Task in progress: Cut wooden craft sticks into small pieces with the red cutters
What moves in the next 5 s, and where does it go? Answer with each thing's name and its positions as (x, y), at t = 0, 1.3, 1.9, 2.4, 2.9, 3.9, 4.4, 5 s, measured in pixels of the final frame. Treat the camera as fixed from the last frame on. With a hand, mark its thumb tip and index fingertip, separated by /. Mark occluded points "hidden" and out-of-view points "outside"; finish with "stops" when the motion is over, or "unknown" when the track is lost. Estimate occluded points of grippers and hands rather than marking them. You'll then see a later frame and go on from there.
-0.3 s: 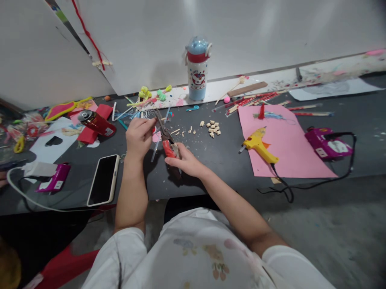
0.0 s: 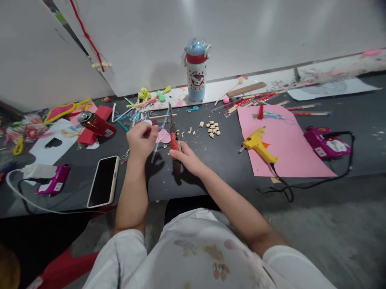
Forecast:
red-handled metal cutters: (174, 140) (177, 139) (171, 143) (167, 146) (167, 145) hidden (167, 144) (168, 143)
left hand: (160, 128)/(158, 131) (181, 148)/(183, 135) (159, 127)/(158, 115) (155, 126)/(158, 126) (155, 127)/(160, 124) stops

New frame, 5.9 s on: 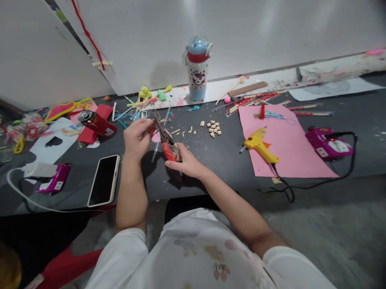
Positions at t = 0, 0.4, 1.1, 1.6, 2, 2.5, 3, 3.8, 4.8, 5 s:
red-handled metal cutters: (167, 144) (167, 145) (175, 140) (174, 140) (175, 138) (174, 138) (179, 138) (169, 143) stops
thin wooden stick: (156, 121) (156, 121) (164, 116) (163, 117) (163, 117) (163, 116) (168, 113) (159, 119) stops
left hand: (150, 129)/(158, 124) (150, 128)/(158, 124) (175, 143)/(174, 148) (185, 153)/(186, 140) (186, 151)/(184, 140) (186, 150)/(184, 140) (174, 134)/(174, 125) (157, 125)/(158, 120) (152, 127)/(159, 120) (153, 127)/(159, 120)
right hand: (164, 164)/(170, 150) (164, 163)/(170, 151) (168, 154)/(176, 145) (166, 161)/(173, 138) (168, 159)/(173, 139) (168, 159)/(174, 142) (169, 153)/(178, 143) (174, 150)/(172, 148) (172, 150)/(172, 149) (173, 147)/(172, 150)

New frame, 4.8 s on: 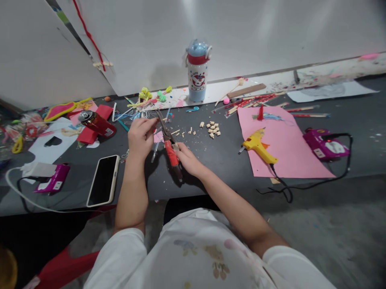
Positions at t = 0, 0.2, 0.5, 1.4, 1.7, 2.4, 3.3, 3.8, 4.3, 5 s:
red-handled metal cutters: (169, 144) (169, 145) (170, 144) (170, 143) (176, 140) (174, 139) (169, 144) stops
left hand: (152, 127)/(159, 120) (153, 127)/(159, 121) (154, 127)/(160, 121) (155, 127)/(160, 121) (164, 127)/(163, 131) (181, 148)/(183, 139) (158, 126)/(158, 122) stops
right hand: (172, 150)/(171, 149) (172, 147)/(172, 150) (171, 148)/(172, 149) (165, 160)/(172, 151) (169, 151)/(174, 147) (168, 154)/(174, 136) (173, 150)/(174, 147) (169, 153)/(173, 149) (172, 149)/(172, 148) (167, 156)/(171, 150)

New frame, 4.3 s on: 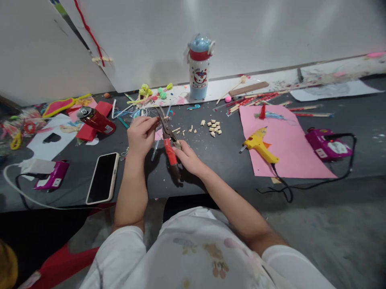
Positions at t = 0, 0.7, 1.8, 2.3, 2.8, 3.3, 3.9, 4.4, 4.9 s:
red-handled metal cutters: (169, 143) (169, 142) (174, 138) (175, 137) (175, 136) (176, 138) (169, 142) stops
thin wooden stick: (159, 118) (159, 118) (163, 116) (162, 115) (162, 115) (165, 112) (161, 118) stops
left hand: (156, 124)/(160, 121) (156, 124)/(161, 120) (180, 148)/(183, 137) (184, 152)/(184, 136) (185, 151)/(185, 137) (158, 123)/(154, 126) (158, 122)/(159, 120) stops
right hand: (172, 148)/(173, 146) (167, 154)/(171, 148) (167, 155)/(175, 135) (170, 156)/(176, 139) (170, 155)/(176, 138) (179, 141)/(177, 142) (172, 150)/(173, 147) stops

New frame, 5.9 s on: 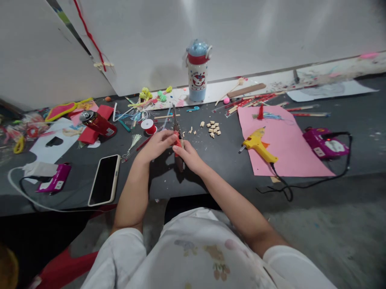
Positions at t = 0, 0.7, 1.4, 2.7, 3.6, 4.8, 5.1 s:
red-handled metal cutters: (177, 138) (177, 138) (174, 141) (170, 143) (174, 139) (178, 138) (174, 139)
left hand: (177, 136)/(179, 141) (179, 139)/(184, 137) (159, 123)/(157, 116) (160, 126)/(163, 123) (179, 144)/(180, 134) (175, 131)/(177, 131) (158, 124)/(157, 122)

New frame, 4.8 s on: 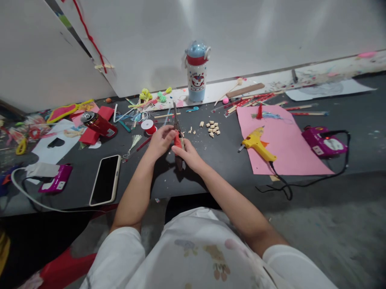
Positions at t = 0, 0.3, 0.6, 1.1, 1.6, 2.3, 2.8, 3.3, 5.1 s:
red-handled metal cutters: (178, 138) (174, 139) (171, 142) (171, 142) (170, 144) (171, 142) (171, 142) (171, 142) (178, 139)
left hand: (175, 131)/(177, 131) (157, 124)/(157, 122) (160, 125)/(162, 122) (159, 125)/(162, 124) (160, 126)/(163, 125) (161, 126)/(163, 124) (161, 126)/(163, 123) (159, 126)/(162, 123) (162, 124)/(168, 123)

